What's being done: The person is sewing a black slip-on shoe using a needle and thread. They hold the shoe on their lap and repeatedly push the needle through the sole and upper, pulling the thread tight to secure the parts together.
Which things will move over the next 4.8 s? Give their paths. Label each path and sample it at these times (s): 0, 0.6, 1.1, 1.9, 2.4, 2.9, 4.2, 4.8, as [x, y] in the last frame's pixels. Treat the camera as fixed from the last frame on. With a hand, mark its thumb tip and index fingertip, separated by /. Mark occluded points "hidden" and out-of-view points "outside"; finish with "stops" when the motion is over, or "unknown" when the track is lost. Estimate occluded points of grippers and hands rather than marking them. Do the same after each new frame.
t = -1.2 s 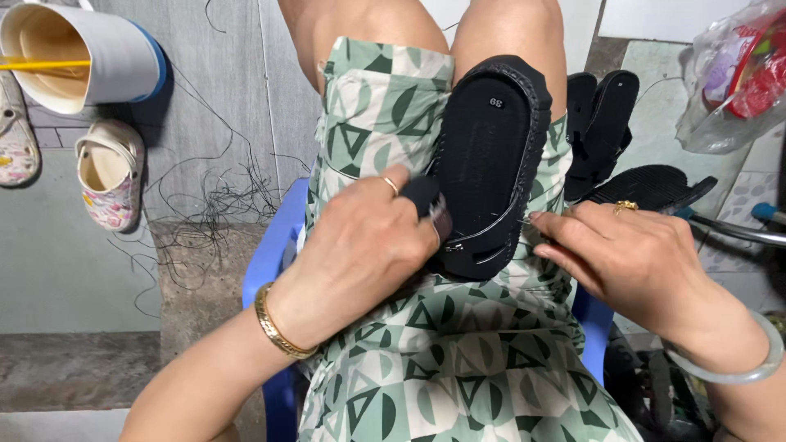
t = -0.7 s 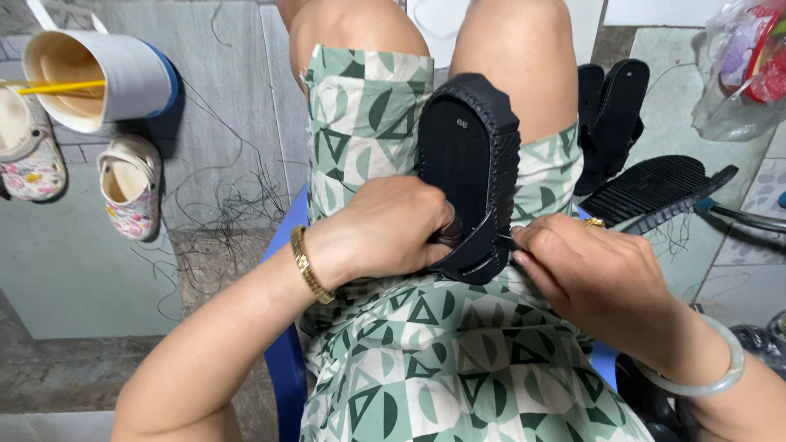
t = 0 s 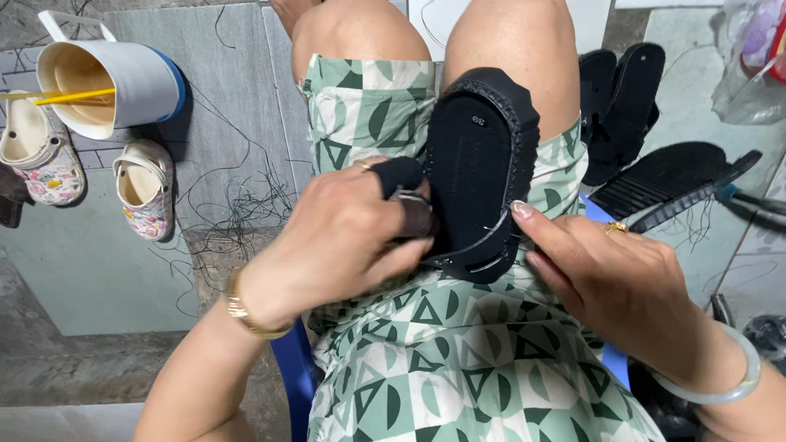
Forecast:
black slip-on sandal: [479, 174] [475, 175] [499, 167] [476, 168] stops
wooden-handled sewing awl: hidden hidden [620, 244] [553, 232] [589, 236] [556, 231] [574, 232] [595, 212]
black sewing thread: hidden hidden hidden [516, 220] hidden hidden hidden [556, 225]
left hand: [430, 243]/[400, 244] [460, 242]/[476, 216] [490, 231]/[474, 217] [349, 209]/[341, 210] [492, 247]/[488, 219] [478, 233]/[478, 227] [468, 226]/[470, 213] [483, 226]/[470, 218]
right hand: [535, 251]/[521, 210] [528, 251]/[515, 218] [602, 253]/[550, 221] [583, 251]/[552, 222] [588, 233]/[535, 220] [528, 238]/[525, 219] [555, 238]/[521, 210] [625, 274]/[604, 238]

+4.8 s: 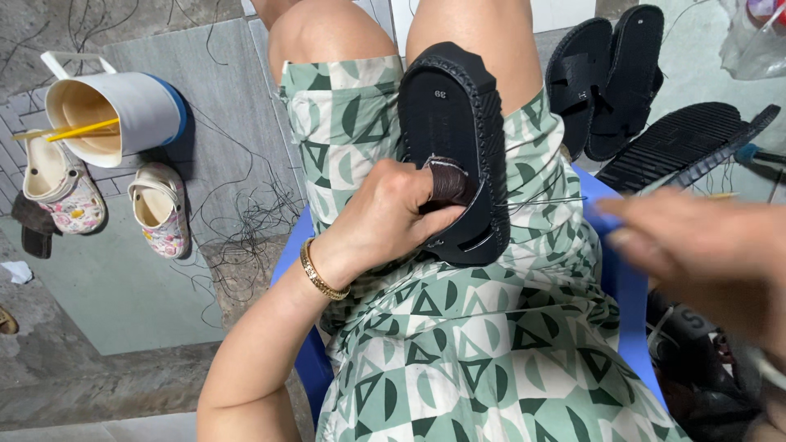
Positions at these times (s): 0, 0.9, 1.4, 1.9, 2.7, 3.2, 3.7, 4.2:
wooden-handled sewing awl: [577, 185] [607, 154] [587, 194] [530, 211] [565, 215] [504, 218] [517, 214] [671, 227]
black sewing thread: [540, 203] [543, 174] [375, 159] [377, 143] [345, 184] [445, 202] [450, 195] [528, 205]
left hand: [464, 211]/[449, 205] [439, 191]/[413, 190] [314, 134]/[328, 149] [311, 45]/[305, 89] [449, 228]/[444, 213] [430, 217]/[413, 204] [428, 212]/[437, 206] [448, 201]/[457, 172]
right hand: [620, 245]/[595, 211] [587, 141]/[589, 150] [553, 178]/[540, 150] [500, 196]/[525, 215] [541, 234]/[508, 200] [495, 229]/[512, 207] [501, 223]/[504, 178] [623, 229]/[582, 201]

